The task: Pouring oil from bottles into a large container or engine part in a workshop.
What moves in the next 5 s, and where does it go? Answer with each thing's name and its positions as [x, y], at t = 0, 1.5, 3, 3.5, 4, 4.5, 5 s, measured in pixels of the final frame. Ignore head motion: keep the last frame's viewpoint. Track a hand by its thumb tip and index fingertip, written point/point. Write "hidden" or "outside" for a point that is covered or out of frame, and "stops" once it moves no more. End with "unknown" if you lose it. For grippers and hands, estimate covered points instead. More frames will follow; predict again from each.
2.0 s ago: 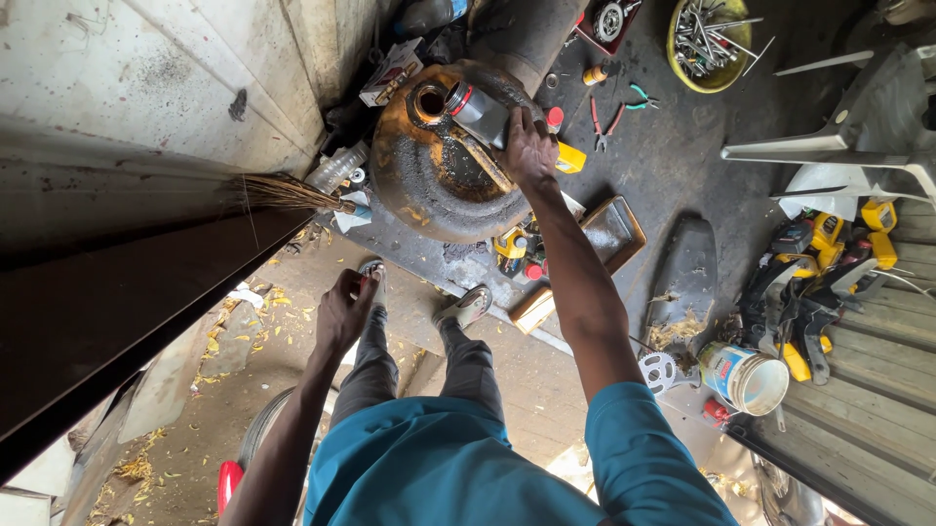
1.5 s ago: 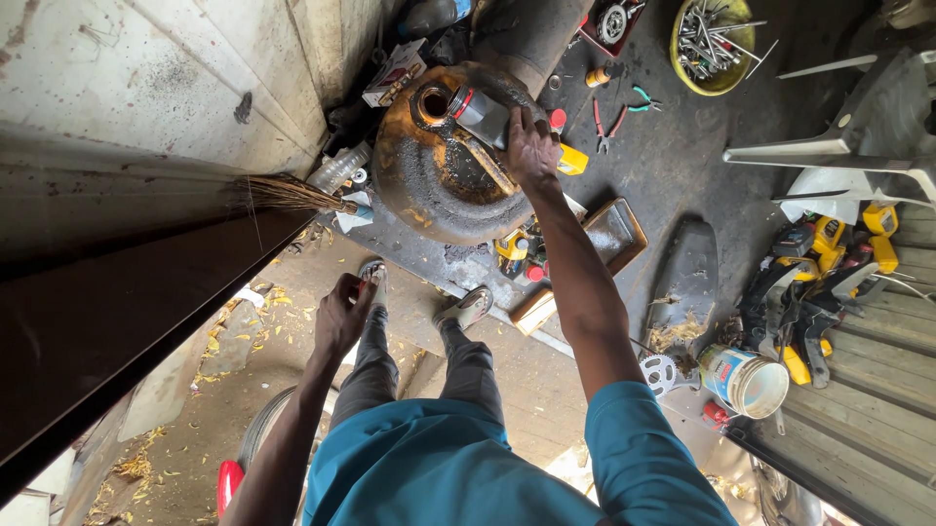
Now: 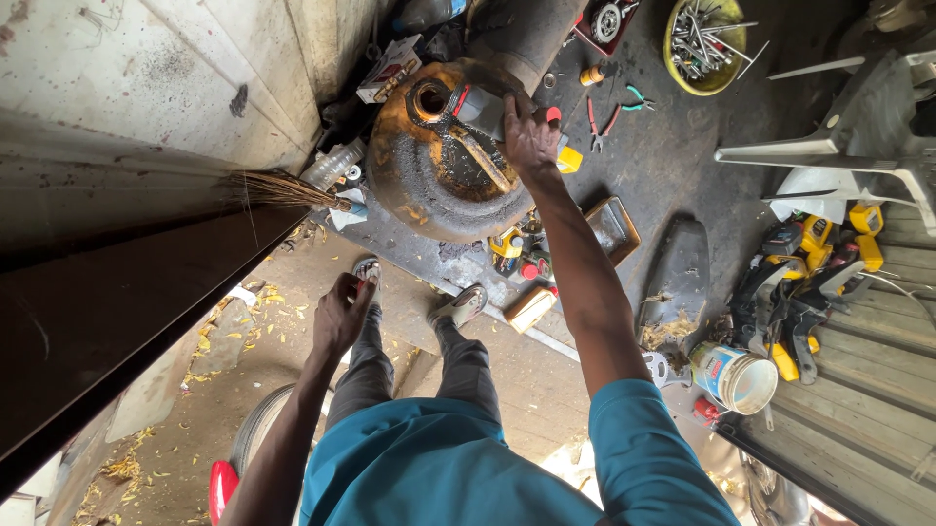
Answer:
grey plastic oil bottle: [494, 114] [498, 111] [498, 102] [497, 98] [498, 93] [500, 90] [505, 84]
right hand: [496, 148]/[513, 92] [502, 140]/[514, 88] [512, 110]/[505, 72] [510, 98]/[503, 70] [511, 94]/[500, 65] [513, 90]/[499, 58] [517, 94]/[496, 53]

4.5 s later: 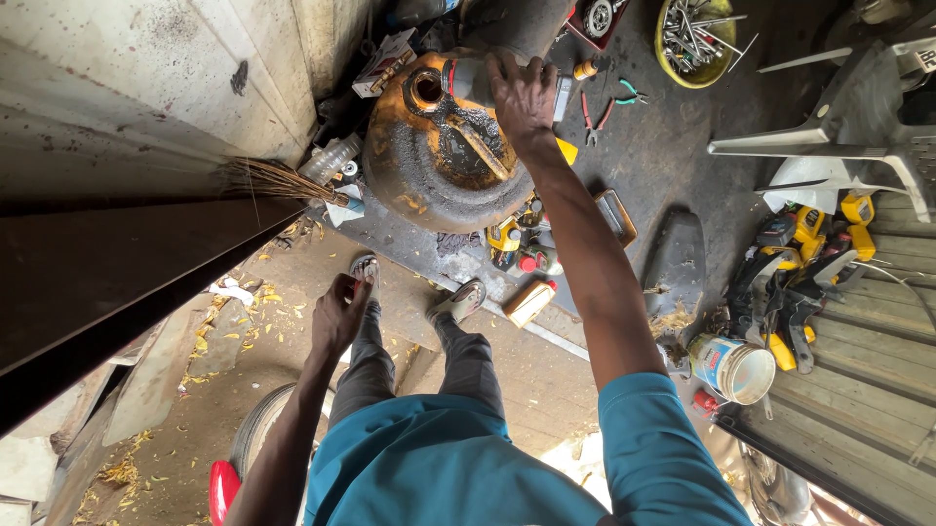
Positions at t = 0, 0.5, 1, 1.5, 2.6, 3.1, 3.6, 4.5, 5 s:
grey plastic oil bottle: [494, 85] [499, 79] [503, 78] [500, 68] [489, 55] [481, 57] [501, 41] [492, 45] [476, 48]
small red bottle cap: [348, 298] [349, 300] [350, 301] [349, 297] [354, 263] [425, 89] hidden hidden [435, 45]
left hand: [368, 280]/[357, 289] [367, 281]/[357, 291] [368, 281]/[359, 290] [368, 278]/[358, 289] [366, 257]/[361, 263] [449, 85]/[437, 79] [487, 70]/[474, 35] [480, 81]/[481, 19] [469, 48]/[454, 14]
right hand: [506, 85]/[493, 53] [511, 89]/[490, 48] [505, 79]/[487, 46] [503, 83]/[477, 43] [464, 99]/[421, 59] [457, 75]/[429, 57] [429, 104]/[433, 82] [504, 64]/outside [488, 70]/[492, 12]

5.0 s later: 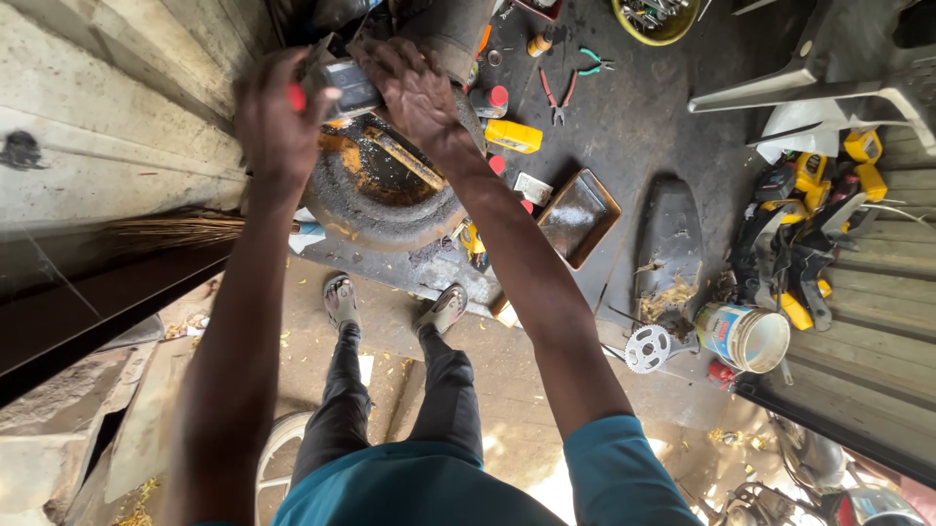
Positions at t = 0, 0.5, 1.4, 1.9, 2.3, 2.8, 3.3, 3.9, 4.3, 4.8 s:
grey plastic oil bottle: [350, 86] [342, 85] [337, 83] [340, 74] [340, 71] [345, 75] [349, 77] [375, 75] [374, 74] [349, 85]
small red bottle cap: [295, 98] [333, 223] hidden hidden hidden hidden hidden hidden hidden hidden
left hand: [334, 92]/[308, 60] [335, 225]/[323, 190] [339, 242]/[329, 195] [335, 240]/[332, 198] stops
right hand: [371, 105]/[354, 45] [387, 95]/[346, 45] [368, 100]/[332, 51] [361, 99]/[331, 42] [369, 102]/[347, 40] [373, 106]/[358, 40] [376, 107]/[362, 34] [395, 96]/[419, 30] [392, 98]/[418, 30] [377, 106]/[381, 47]

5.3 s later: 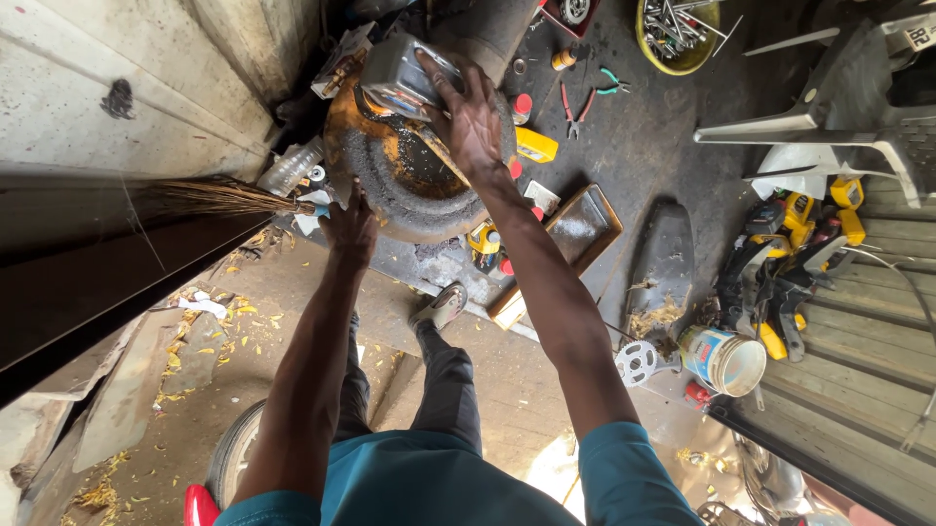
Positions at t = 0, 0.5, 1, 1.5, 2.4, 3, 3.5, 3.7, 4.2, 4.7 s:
right hand: [427, 114]/[422, 55] [424, 110]/[415, 64] [425, 112]/[415, 61] [429, 112]/[416, 62] [426, 119]/[411, 73] [420, 119]/[407, 72] stops

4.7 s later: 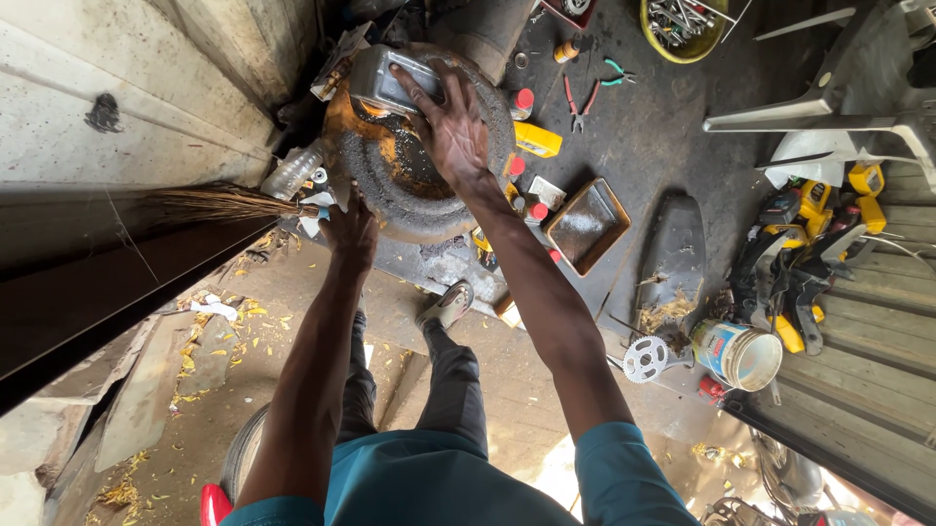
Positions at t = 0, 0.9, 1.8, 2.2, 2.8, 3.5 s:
grey plastic oil bottle: [395, 80] [394, 80] [404, 77] [430, 65] stops
right hand: [414, 119]/[397, 74] [412, 117]/[396, 72] [422, 104]/[412, 61] [456, 95]/[476, 38] stops

